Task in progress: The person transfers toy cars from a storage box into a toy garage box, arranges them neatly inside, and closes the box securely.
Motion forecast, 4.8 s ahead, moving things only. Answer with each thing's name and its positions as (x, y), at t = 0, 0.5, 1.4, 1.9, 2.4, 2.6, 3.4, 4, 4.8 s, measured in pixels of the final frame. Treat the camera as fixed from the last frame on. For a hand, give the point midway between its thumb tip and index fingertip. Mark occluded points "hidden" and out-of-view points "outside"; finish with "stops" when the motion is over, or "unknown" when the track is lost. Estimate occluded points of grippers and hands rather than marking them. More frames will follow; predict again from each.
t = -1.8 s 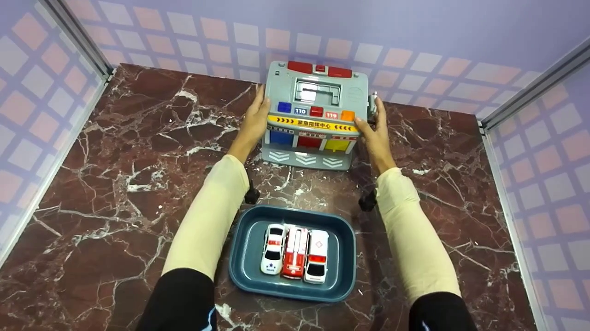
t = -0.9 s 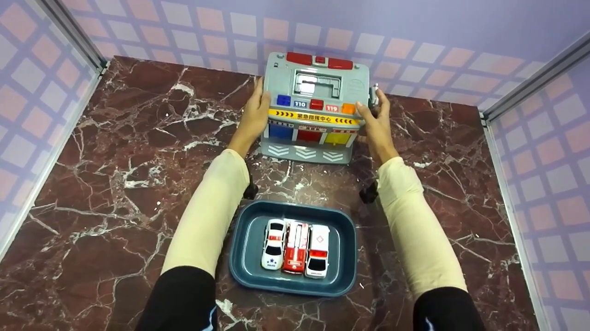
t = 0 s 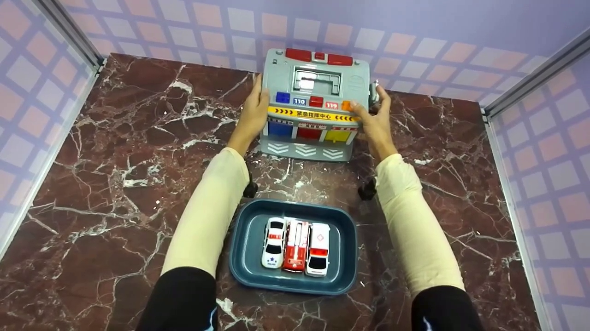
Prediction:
right hand: (360, 91) (361, 91) (360, 91) (361, 91) (361, 91) (361, 90) (376, 118) (363, 150) (345, 186)

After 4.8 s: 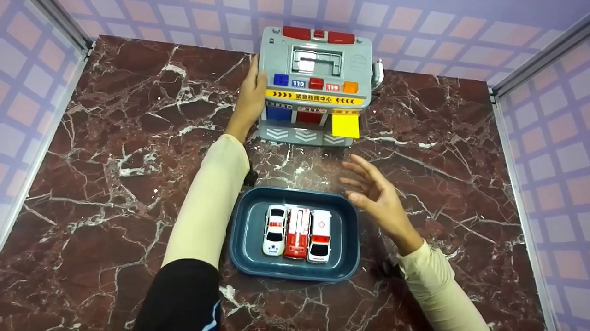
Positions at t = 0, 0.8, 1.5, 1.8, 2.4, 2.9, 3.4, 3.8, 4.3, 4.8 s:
right hand: (347, 172) (327, 208) (318, 218) (317, 219) (318, 223) (318, 223) (317, 224) (319, 226) (321, 230) (322, 231)

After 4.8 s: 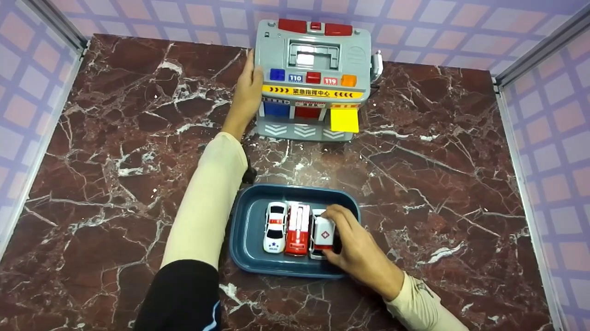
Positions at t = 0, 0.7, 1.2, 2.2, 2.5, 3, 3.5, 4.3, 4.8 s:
white toy ambulance: (323, 234) (326, 230) (327, 224) (331, 216) (333, 213) (336, 208) (339, 203) (346, 193) (348, 185)
right hand: (323, 228) (326, 221) (328, 216) (331, 207) (334, 204) (339, 198) (342, 193) (349, 181) (353, 174)

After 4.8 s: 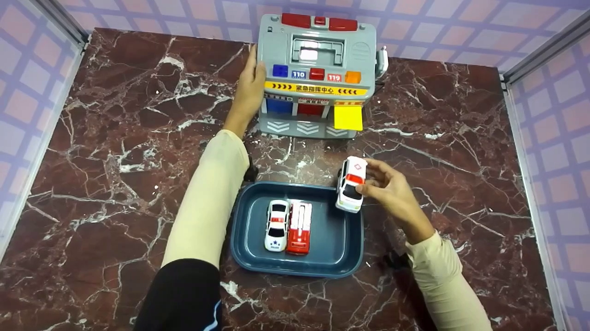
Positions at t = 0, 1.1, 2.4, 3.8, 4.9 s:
white toy ambulance: (351, 184) (351, 171) (345, 161) (343, 151) (339, 145)
right hand: (356, 173) (355, 160) (349, 150) (347, 139) (340, 136)

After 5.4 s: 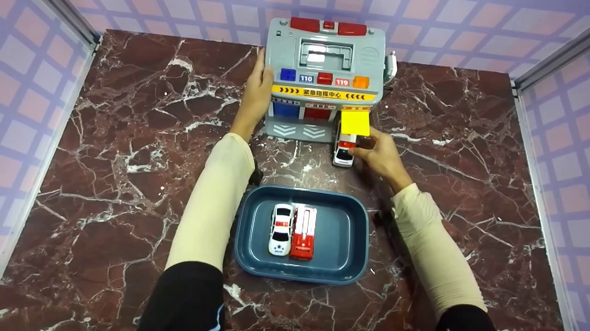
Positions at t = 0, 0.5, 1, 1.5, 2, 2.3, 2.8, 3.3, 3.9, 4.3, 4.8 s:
white toy ambulance: (345, 146) (343, 144) (348, 142) (345, 140) (345, 140) (345, 140) (342, 136) (340, 135) (339, 132) stops
right hand: (347, 138) (346, 138) (354, 132) (349, 141) (350, 138) (349, 137) (349, 136) (350, 132) (350, 131) (352, 130) (355, 129)

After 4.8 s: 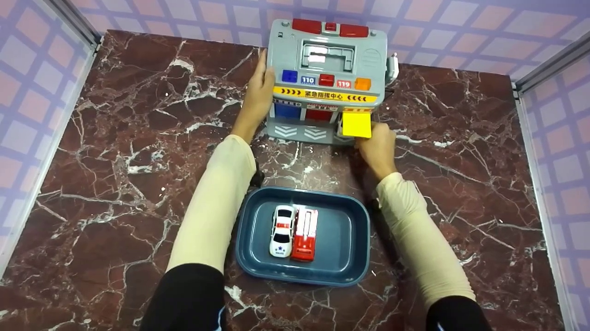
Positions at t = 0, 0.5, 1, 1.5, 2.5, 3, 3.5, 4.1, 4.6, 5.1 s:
right hand: (356, 131) (358, 130) (359, 128) (362, 129) (364, 125) (362, 123) (371, 91) (349, 99) stops

